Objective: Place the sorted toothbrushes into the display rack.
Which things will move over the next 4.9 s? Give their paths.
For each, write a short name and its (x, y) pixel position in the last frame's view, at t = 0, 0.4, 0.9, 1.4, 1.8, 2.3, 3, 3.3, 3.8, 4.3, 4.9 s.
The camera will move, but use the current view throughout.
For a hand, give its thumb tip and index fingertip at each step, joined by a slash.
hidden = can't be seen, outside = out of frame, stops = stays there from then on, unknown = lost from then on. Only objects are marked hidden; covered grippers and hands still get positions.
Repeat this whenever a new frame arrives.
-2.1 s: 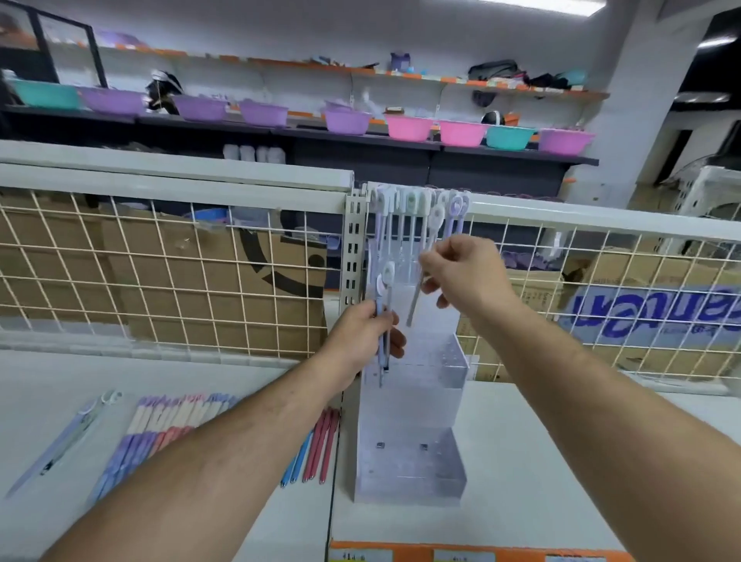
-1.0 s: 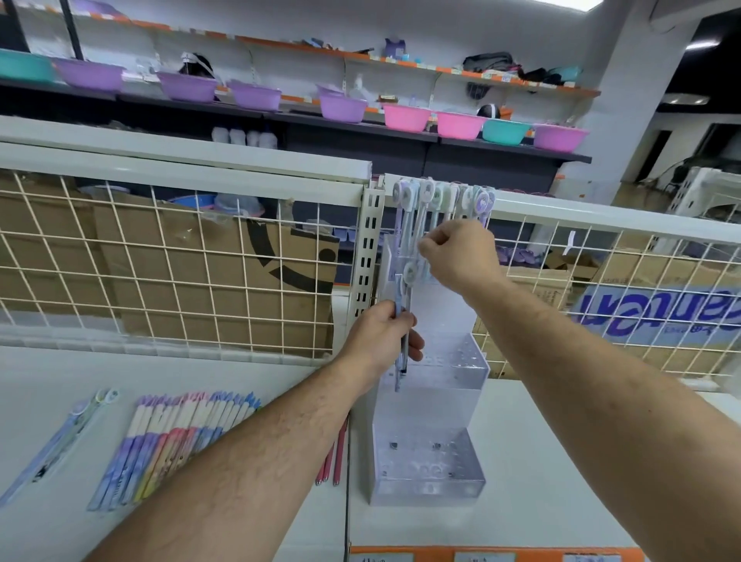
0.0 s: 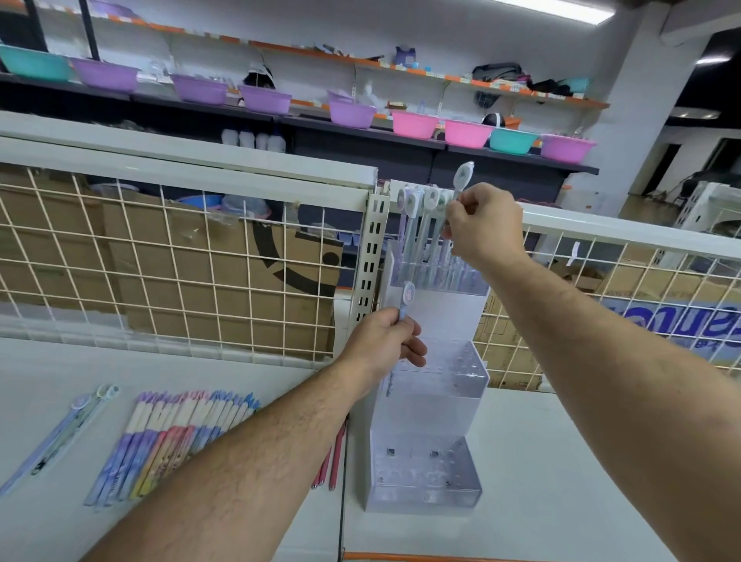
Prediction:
pale blue toothbrush: (449, 218) (444, 239) (442, 236) (442, 235) (440, 236) (439, 235) hidden hidden hidden hidden hidden
blue toothbrush with pink head: (398, 336) (398, 337) (400, 338) (399, 337) (399, 338) (400, 337) (467, 247) (477, 211) (449, 234) (443, 239) (439, 240)
left hand: (405, 322)/(415, 335) (405, 322)/(415, 335) (406, 323)/(417, 336) (406, 323)/(417, 334) (405, 323)/(416, 334) (407, 322)/(416, 336) (429, 343)/(429, 343) (413, 355)/(414, 352) (410, 352)/(416, 350) (411, 351)/(416, 350) (413, 350)/(411, 343)
right hand: (455, 200)/(449, 210) (435, 232)/(435, 250) (434, 214)/(430, 182) (439, 202)/(437, 176) (428, 182)/(424, 178) (435, 201)/(435, 203) (477, 214)/(477, 230) (478, 177)/(479, 187) (453, 208)/(451, 226) (449, 214)/(448, 234) (438, 310)/(441, 312)

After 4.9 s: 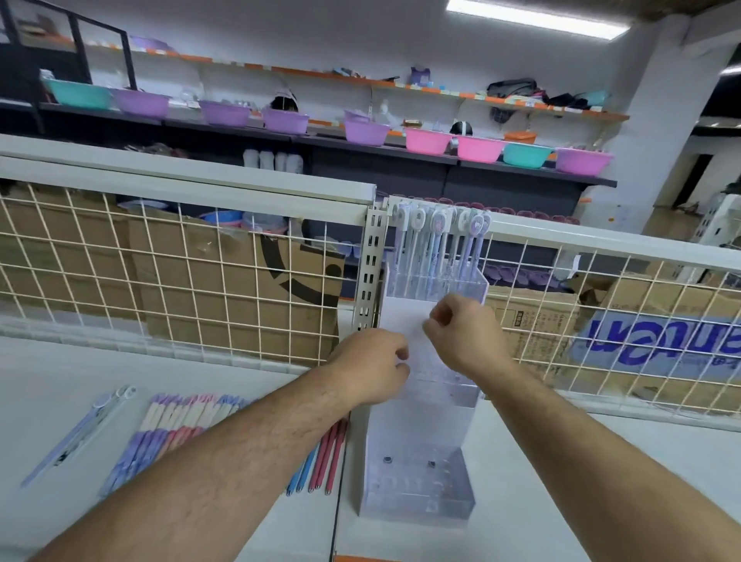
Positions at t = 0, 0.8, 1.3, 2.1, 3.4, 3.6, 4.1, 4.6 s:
toothbrush with mint green head: (95, 424) (95, 424) (99, 415) (105, 402) (281, 370) (342, 367) (437, 328) (476, 223)
toothbrush with yellow-green head: (89, 426) (89, 426) (93, 416) (98, 401) (274, 377) (335, 379) (415, 343) (424, 344)
lavender toothbrush: (67, 439) (67, 439) hidden hidden (258, 391) (324, 393) (406, 361) (415, 358)
left hand: (406, 359)/(406, 352) (309, 370)/(311, 360) (115, 417)/(121, 406) (81, 426)/(79, 427) (274, 393)/(279, 393) (340, 385)/(341, 392) (417, 342)/(418, 355) (427, 345)/(429, 357)
right hand: (431, 320)/(434, 322) (331, 362)/(332, 347) (155, 424)/(165, 402) (131, 416)/(141, 407) (275, 370)/(283, 385) (334, 371)/(350, 385) (431, 320)/(437, 332) (472, 213)/(474, 227)

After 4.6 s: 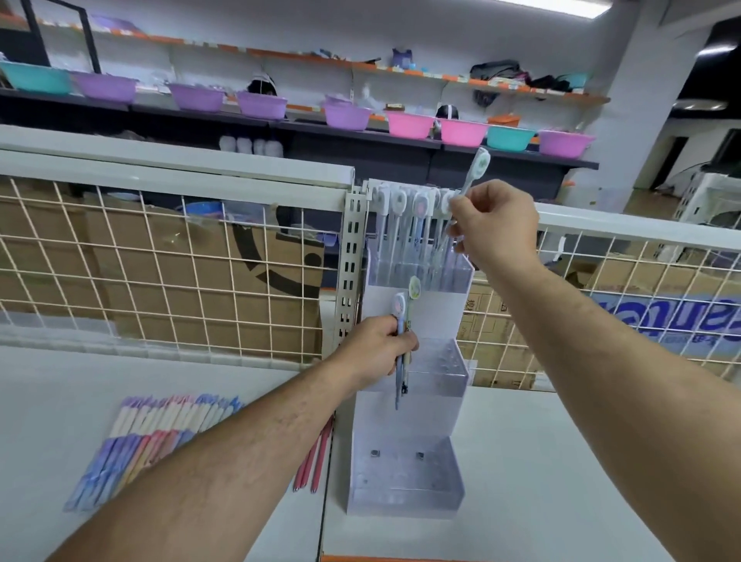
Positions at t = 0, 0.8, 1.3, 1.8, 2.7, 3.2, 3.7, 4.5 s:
toothbrush with mint green head: (460, 204) (436, 237) stops
toothbrush with yellow-green head: (409, 334) (405, 334) (410, 322) (470, 208) (444, 240) stops
lavender toothbrush: (399, 349) (394, 350) (398, 348) (397, 352) (403, 345) (423, 321) (488, 206) (458, 232)
left hand: (412, 334)/(414, 347) (411, 335)/(414, 346) (414, 332)/(417, 345) (412, 327)/(416, 346) (411, 309)/(418, 333) (411, 328)/(421, 349) (412, 356)/(423, 352) (423, 360)/(427, 360)
right hand: (456, 194)/(458, 208) (428, 236)/(436, 252) (412, 314)/(415, 324) (475, 194)/(472, 204) (420, 325)/(421, 326) (415, 320)/(427, 329) (479, 205)/(480, 215) (469, 235)/(468, 250)

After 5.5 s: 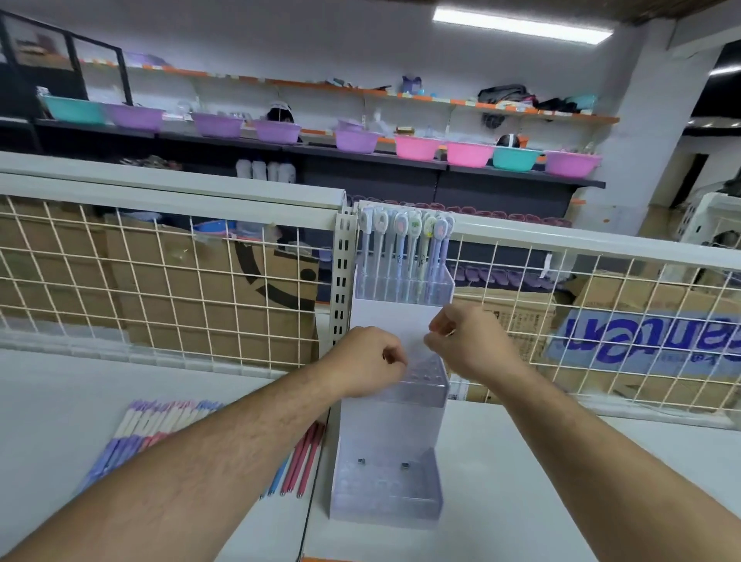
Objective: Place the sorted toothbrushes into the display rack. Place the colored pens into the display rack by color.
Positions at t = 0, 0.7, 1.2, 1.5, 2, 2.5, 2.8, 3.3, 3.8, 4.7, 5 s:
purple and white pen: (109, 448) (109, 448) (109, 448) (109, 448) (95, 444) (102, 439) (93, 413) (152, 443) (257, 454) (390, 323) (368, 309)
purple and white pen: hidden hidden hidden hidden hidden hidden (77, 413) (143, 444) (244, 456) (342, 429) (345, 430)
purple and white pen: hidden hidden hidden hidden hidden hidden (78, 415) (151, 443) (245, 453) (335, 430) (339, 431)
left hand: (402, 365)/(408, 368) (259, 368)/(264, 363) (103, 419)/(108, 416) (120, 443)/(86, 454) (109, 440)/(93, 450) (101, 438)/(94, 444) (90, 402)/(97, 412) (166, 441)/(172, 451) (261, 457)/(266, 475) (347, 423)/(358, 433) (349, 425)/(361, 433)
right hand: (427, 335)/(432, 331) (301, 362)/(306, 351) (154, 418)/(171, 403) (143, 430)/(157, 419) (147, 437)/(153, 434) (153, 440)/(162, 439) (159, 444)/(164, 444) (171, 420)/(173, 448) (258, 441)/(268, 459) (390, 322)/(387, 319) (367, 308)/(365, 317)

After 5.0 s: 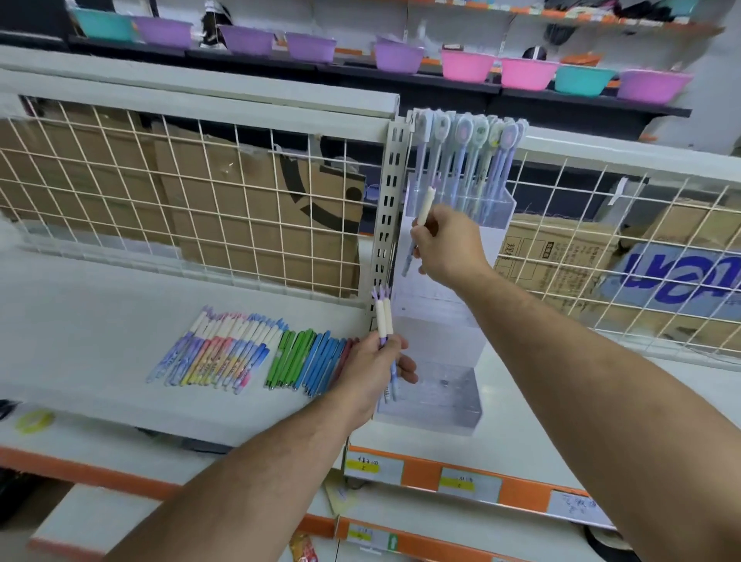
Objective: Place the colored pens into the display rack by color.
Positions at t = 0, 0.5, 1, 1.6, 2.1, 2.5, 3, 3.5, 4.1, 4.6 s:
purple and white pen: (420, 224) (406, 241) stops
purple and white pen: (390, 342) (389, 339) (395, 339) (431, 249) (412, 247) stops
purple and white pen: (383, 343) (380, 340) (383, 340) (385, 344) (387, 344) (387, 343) (389, 344) (409, 293) (405, 258) (405, 258)
left hand: (393, 338)/(405, 346) (393, 335)/(403, 345) (397, 337)/(408, 346) (396, 335)/(411, 347) (398, 336)/(412, 348) (398, 336)/(413, 348) (401, 336)/(416, 350) (418, 360)/(420, 357) (406, 378)/(411, 372) (405, 378)/(411, 371)
right hand: (419, 224)/(417, 233) (406, 245)/(408, 254) (403, 288)/(409, 304) (440, 238)/(440, 245) (416, 246)/(417, 248) (417, 252)/(414, 254) (411, 281)/(418, 286) (415, 266)/(420, 280) (413, 249)/(416, 260) (413, 255)/(418, 269)

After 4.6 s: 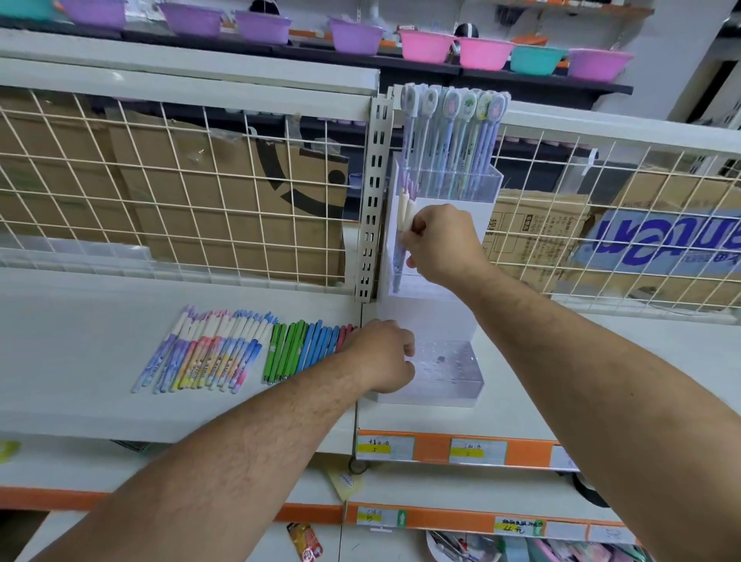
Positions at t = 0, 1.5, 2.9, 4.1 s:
purple and white pen: hidden (174, 349) (170, 348) (355, 314)
pair of purple and white pens: (163, 350) (132, 347) (134, 345) (330, 313)
left hand: (408, 357)/(412, 350) (176, 362)/(147, 360) (151, 353)/(152, 348) (344, 344)/(353, 346)
right hand: (410, 234)/(415, 248) (200, 374)/(201, 376) (195, 383)/(193, 396) (350, 315)/(355, 323)

